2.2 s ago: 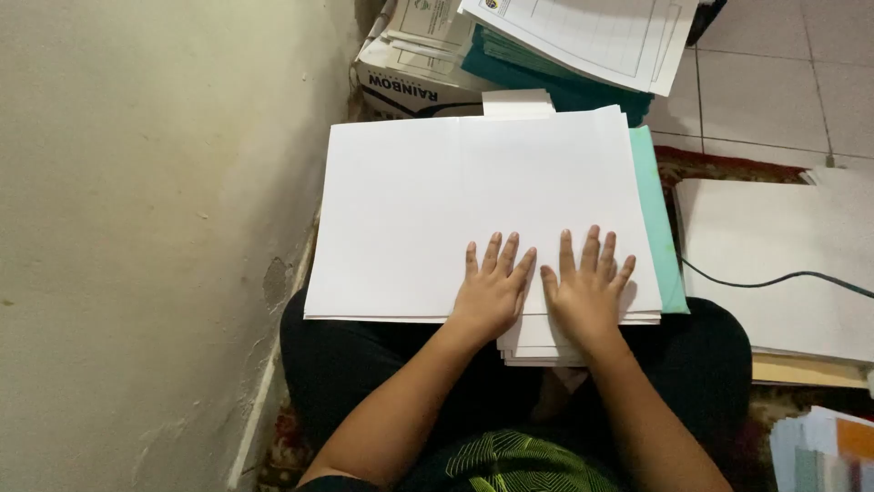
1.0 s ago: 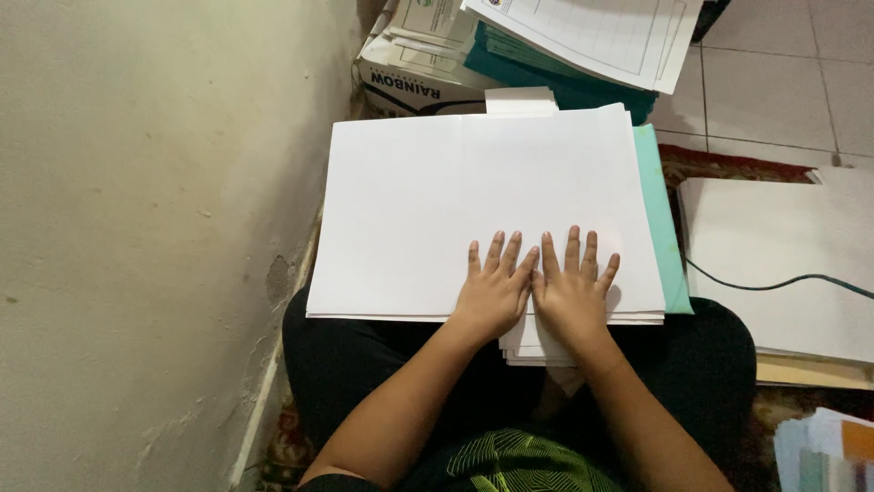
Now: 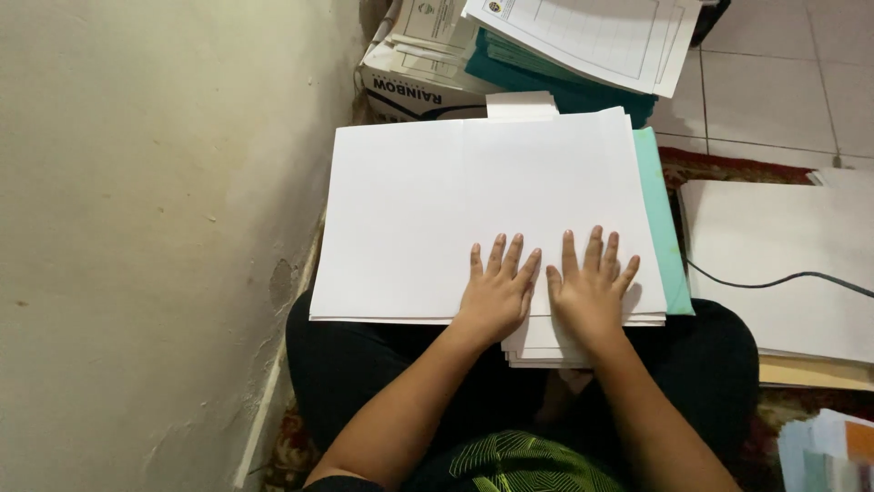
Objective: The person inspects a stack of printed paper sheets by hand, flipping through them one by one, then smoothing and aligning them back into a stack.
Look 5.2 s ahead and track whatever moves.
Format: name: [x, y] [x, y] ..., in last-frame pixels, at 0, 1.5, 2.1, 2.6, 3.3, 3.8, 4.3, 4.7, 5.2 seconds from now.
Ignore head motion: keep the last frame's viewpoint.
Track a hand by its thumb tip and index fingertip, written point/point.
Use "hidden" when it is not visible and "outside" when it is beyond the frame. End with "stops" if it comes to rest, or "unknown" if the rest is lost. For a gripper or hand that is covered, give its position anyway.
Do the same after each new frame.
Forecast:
white printed paper folder sheet: [483, 217] [487, 215] [423, 189] [436, 209] [431, 213] stops
left hand: [530, 286]/[539, 254] [540, 302]/[542, 299] [597, 326]/[598, 321] [491, 318]/[509, 281] [519, 310]/[545, 281] [524, 317]/[552, 286] stops
right hand: [549, 268]/[567, 235] [558, 306]/[561, 262] [544, 291]/[530, 276] [524, 300]/[521, 284] [561, 310]/[580, 245] [553, 267]/[564, 234] [549, 255]/[564, 225] [548, 266]/[563, 233] [547, 245]/[563, 216]

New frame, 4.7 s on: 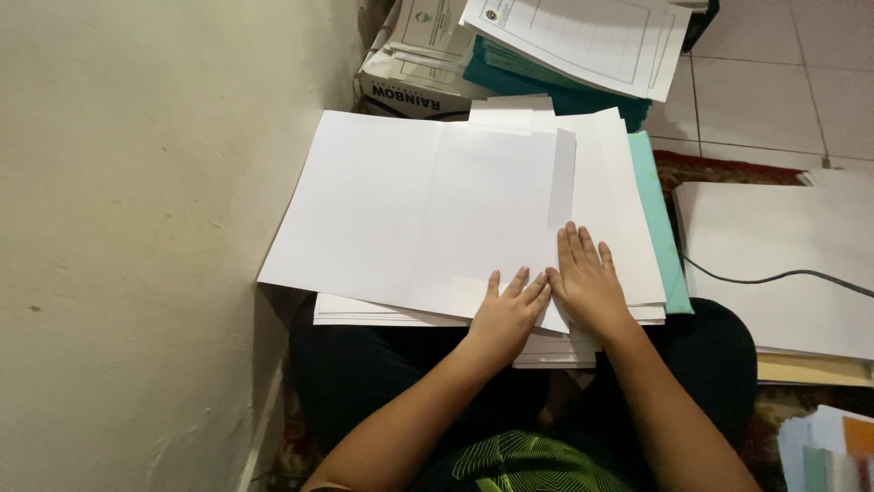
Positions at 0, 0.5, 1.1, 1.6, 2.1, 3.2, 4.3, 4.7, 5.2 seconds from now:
left hand: [525, 319]/[550, 291] [522, 319]/[549, 289] [525, 318]/[549, 291] [518, 327]/[545, 303] [515, 327]/[545, 303] [501, 341]/[541, 322] stops
right hand: [547, 267]/[560, 234] [545, 247]/[560, 217] [549, 276]/[560, 242] [550, 258]/[560, 228] [544, 210]/[560, 185] [552, 185]/[569, 162] [554, 187]/[572, 164] [548, 264]/[564, 234] [552, 178]/[571, 155]

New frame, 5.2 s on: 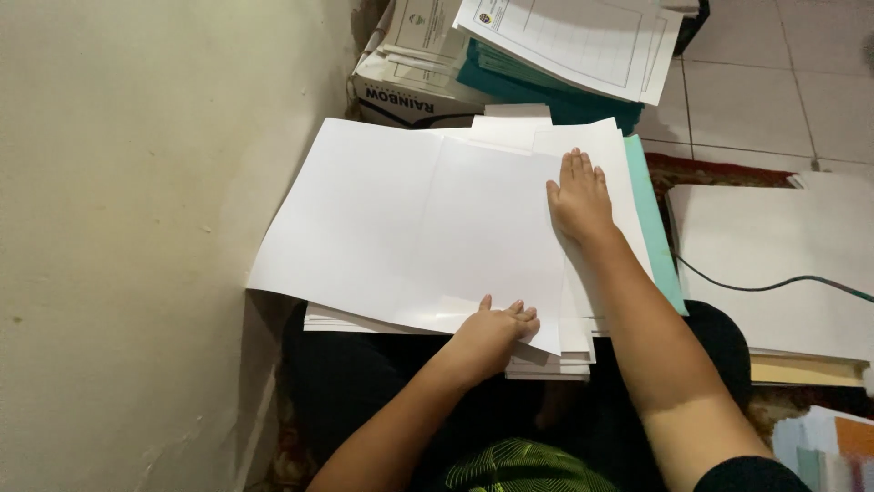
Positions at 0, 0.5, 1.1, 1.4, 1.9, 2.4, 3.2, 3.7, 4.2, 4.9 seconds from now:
white printed paper folder sheet: [422, 231] [435, 230] [524, 210] [521, 203] [513, 207] [504, 232] stops
left hand: [497, 346]/[537, 325] [503, 307]/[526, 287] [374, 230]/[373, 221] [397, 204]/[397, 195] [397, 198]/[394, 188] [413, 223]/[400, 201] [458, 232]/[434, 204] [454, 229]/[429, 203] stops
right hand: [548, 182]/[567, 159] [622, 206]/[598, 193] [659, 207]/[658, 225] [651, 208]/[723, 207] [640, 213]/[636, 205] [590, 232]/[614, 210] [457, 255]/[461, 220] [547, 186]/[575, 168] [448, 225]/[453, 190] [566, 234]/[591, 207]

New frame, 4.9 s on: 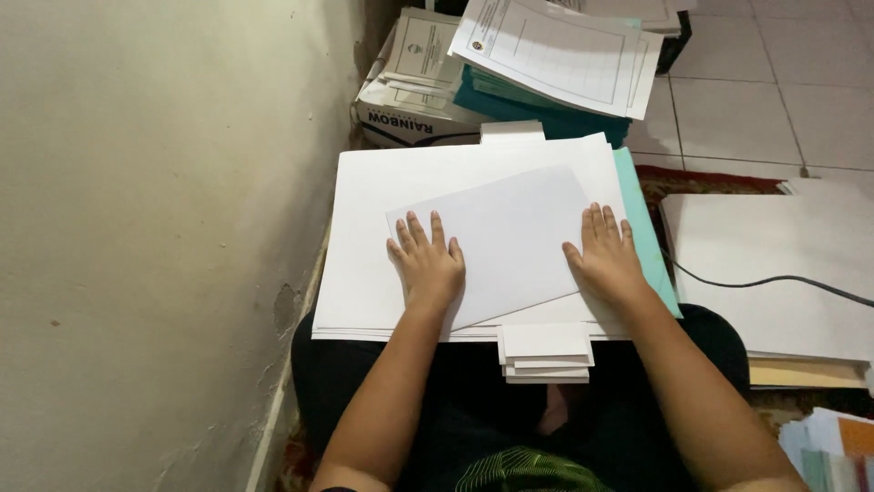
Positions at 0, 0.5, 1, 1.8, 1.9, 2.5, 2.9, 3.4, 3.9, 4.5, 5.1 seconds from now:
left hand: [453, 240]/[434, 217] [452, 242]/[432, 217] [455, 242]/[431, 217] [454, 223]/[426, 203] [455, 224]/[427, 203] [456, 224]/[429, 203] [455, 223]/[428, 203] [464, 237]/[458, 211] [462, 237]/[440, 213] [446, 219]/[435, 199] [446, 221]/[432, 200]
right hand: [563, 243]/[587, 216] [449, 222]/[462, 192] [548, 221]/[577, 199] [461, 245]/[457, 209] [461, 237]/[454, 203] [562, 241]/[588, 213] [502, 252]/[522, 219] [511, 198]/[529, 174] [565, 247]/[583, 222] [464, 226]/[471, 199] [562, 234]/[586, 213]

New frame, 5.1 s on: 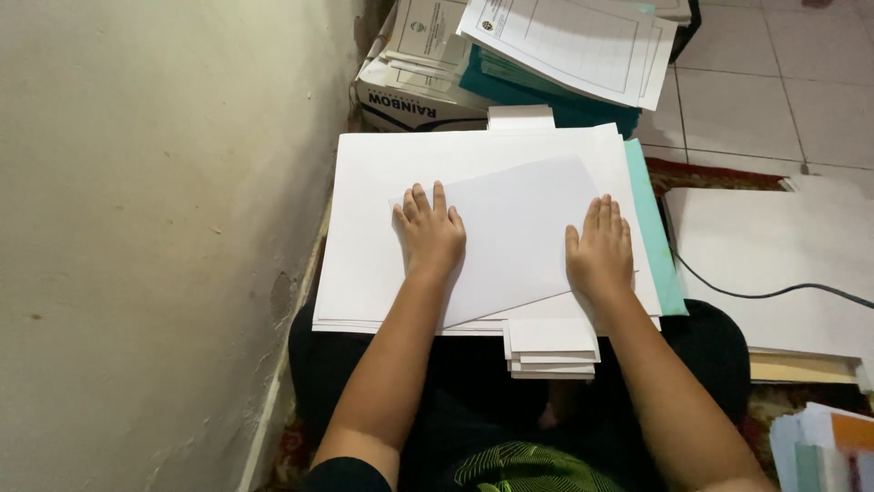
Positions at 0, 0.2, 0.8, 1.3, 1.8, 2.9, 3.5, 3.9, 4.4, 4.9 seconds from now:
white printed paper folder sheet: [512, 241] [515, 241] [512, 240] [514, 240] [519, 240] [513, 244] [514, 240] [513, 246] [515, 253] [453, 153]
left hand: [452, 210]/[438, 187] [453, 210]/[439, 186] [445, 213]/[434, 188] [446, 212]/[428, 189] [451, 211]/[428, 189] [520, 282]/[510, 248] [444, 210]/[422, 191] [541, 309]/[528, 268] [548, 321]/[527, 271] [485, 260]/[478, 232]
right hand: [572, 226]/[595, 205] [539, 259]/[573, 232] [450, 212]/[458, 184] [557, 199]/[591, 182] [481, 268]/[506, 233] [578, 244]/[612, 222] [594, 249]/[614, 228] [593, 248]/[610, 230] [617, 245]/[621, 237] [562, 260]/[533, 264]

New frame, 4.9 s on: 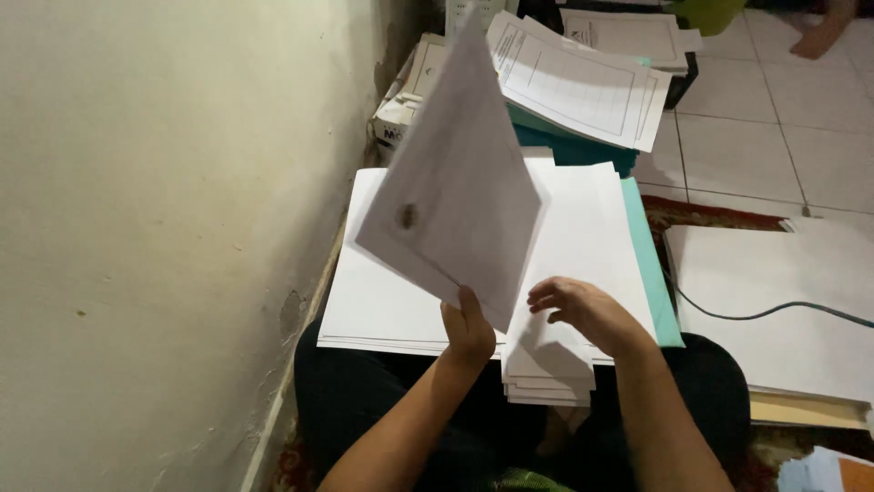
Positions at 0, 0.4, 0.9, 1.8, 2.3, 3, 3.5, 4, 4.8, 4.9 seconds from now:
white printed paper folder sheet: [457, 184] [442, 239] [500, 256] [573, 77] [572, 87] stops
left hand: [485, 285]/[479, 258] [476, 285]/[483, 301] [516, 306]/[514, 319] [532, 244]/[537, 237] [533, 251]/[540, 242] [562, 382]/[567, 324] [536, 356]/[546, 339] [525, 306]/[516, 310] [505, 304]/[517, 271] [501, 303]/[514, 268]
right hand: [558, 288]/[531, 291] [556, 283]/[546, 294] [563, 307]/[561, 313] [607, 122]/[609, 128] [596, 187]/[590, 191] [613, 266]/[640, 256] [612, 264]/[642, 253] [556, 303]/[552, 299] [511, 308]/[516, 277] [507, 311]/[509, 282]

